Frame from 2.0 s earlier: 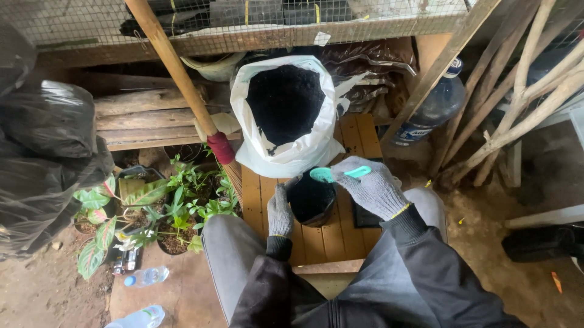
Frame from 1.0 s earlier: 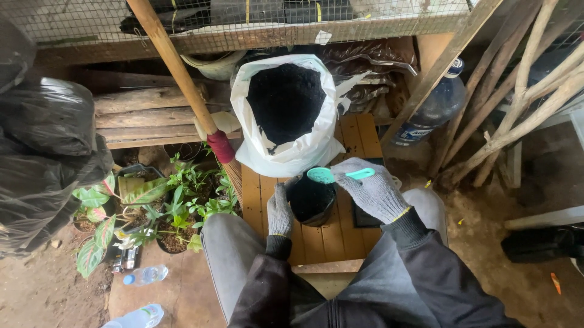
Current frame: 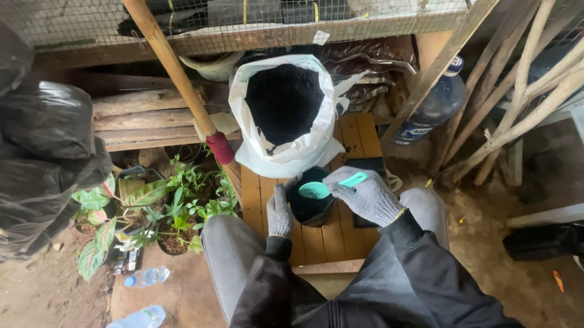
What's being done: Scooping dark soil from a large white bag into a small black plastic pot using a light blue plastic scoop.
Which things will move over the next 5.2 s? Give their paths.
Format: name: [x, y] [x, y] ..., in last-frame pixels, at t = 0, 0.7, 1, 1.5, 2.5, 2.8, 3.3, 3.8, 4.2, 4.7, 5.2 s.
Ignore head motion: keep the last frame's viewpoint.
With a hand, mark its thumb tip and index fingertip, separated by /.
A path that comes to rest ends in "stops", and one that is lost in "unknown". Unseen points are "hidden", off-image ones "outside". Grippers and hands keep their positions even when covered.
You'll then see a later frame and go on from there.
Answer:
light blue plastic scoop: [333, 186] [343, 180] [349, 174] [358, 149] [307, 113] [320, 118] [331, 111] [318, 114] [322, 117] [322, 117] [327, 117]
left hand: [281, 178]/[299, 174] [277, 180]/[288, 177] [274, 180]/[286, 178] [259, 168]/[272, 167] [273, 134]/[238, 120] [271, 134]/[238, 122] [269, 136]/[239, 122] [268, 139]/[240, 124] [271, 139]/[243, 124] [272, 137]/[244, 124] [260, 141]/[244, 135]
right hand: [315, 184]/[322, 181] [336, 175]/[336, 163] [343, 175]/[343, 161] [358, 144]/[356, 137] [296, 124]/[294, 114] [311, 122]/[314, 116] [327, 106]/[332, 112] [310, 108]/[316, 108] [332, 109]/[330, 110] [332, 103]/[330, 108] [345, 108]/[339, 109]

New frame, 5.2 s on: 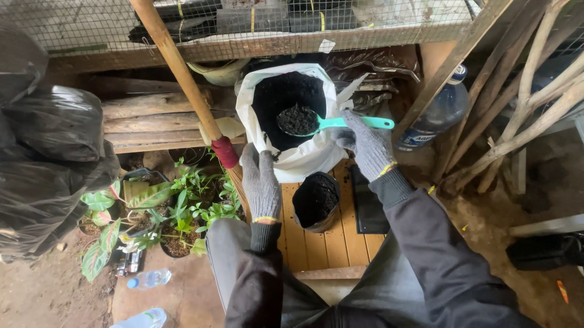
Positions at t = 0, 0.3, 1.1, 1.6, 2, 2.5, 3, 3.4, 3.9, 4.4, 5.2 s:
light blue plastic scoop: [332, 123] [337, 125] [353, 158] [355, 181] [351, 187] [342, 193] [345, 188] [345, 191] [347, 184] stops
left hand: [266, 146]/[250, 140] [253, 162]/[262, 163] [283, 176]/[294, 177] [291, 186]/[302, 187] stops
right hand: [350, 115]/[344, 116] [362, 117]/[349, 121] [371, 151]/[363, 146] [368, 171]/[362, 170] [356, 177]/[355, 174] [334, 186]/[335, 188] [334, 181]/[336, 179] [337, 190]/[336, 188] [342, 189]/[339, 182] [331, 190]/[338, 181] [343, 190]/[336, 186]

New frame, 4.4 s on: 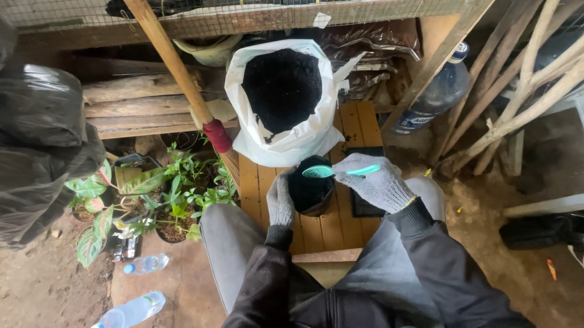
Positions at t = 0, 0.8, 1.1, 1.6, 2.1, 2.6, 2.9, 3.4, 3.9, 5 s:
light blue plastic scoop: [339, 172] [339, 169] [341, 170] [332, 177] [328, 178] [326, 171] [336, 165] [340, 170] [332, 175] [346, 166]
right hand: [325, 173]/[333, 164] [338, 173]/[331, 169] [336, 169]/[332, 164] [325, 178]/[321, 176] [324, 181]/[320, 181] [317, 176]/[316, 168] [322, 159]/[329, 161] [337, 168]/[331, 165] [326, 176]/[323, 173] [336, 157]/[339, 162]

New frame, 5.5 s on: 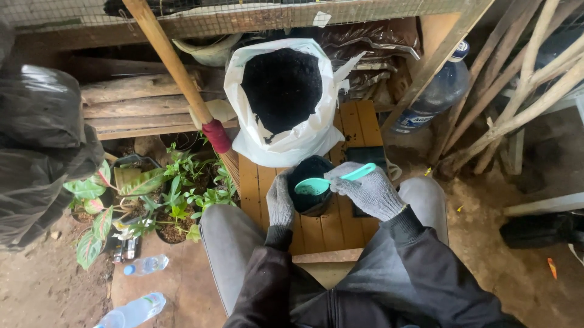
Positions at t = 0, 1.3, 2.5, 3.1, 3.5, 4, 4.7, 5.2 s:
light blue plastic scoop: [334, 181] [355, 167] [338, 190] stops
left hand: [285, 171]/[295, 169] [284, 170]/[293, 168] [284, 170]/[295, 169] [296, 175]/[295, 168] [291, 178]/[292, 172] [297, 181]/[296, 180] [294, 187]/[292, 191] [295, 186]/[291, 193]
right hand: [325, 180]/[322, 179] [349, 175]/[347, 168] [342, 200]/[340, 199] [343, 182]/[350, 191] [333, 176]/[333, 183] [335, 175]/[331, 170] [328, 171]/[319, 160] [338, 181]/[347, 190]

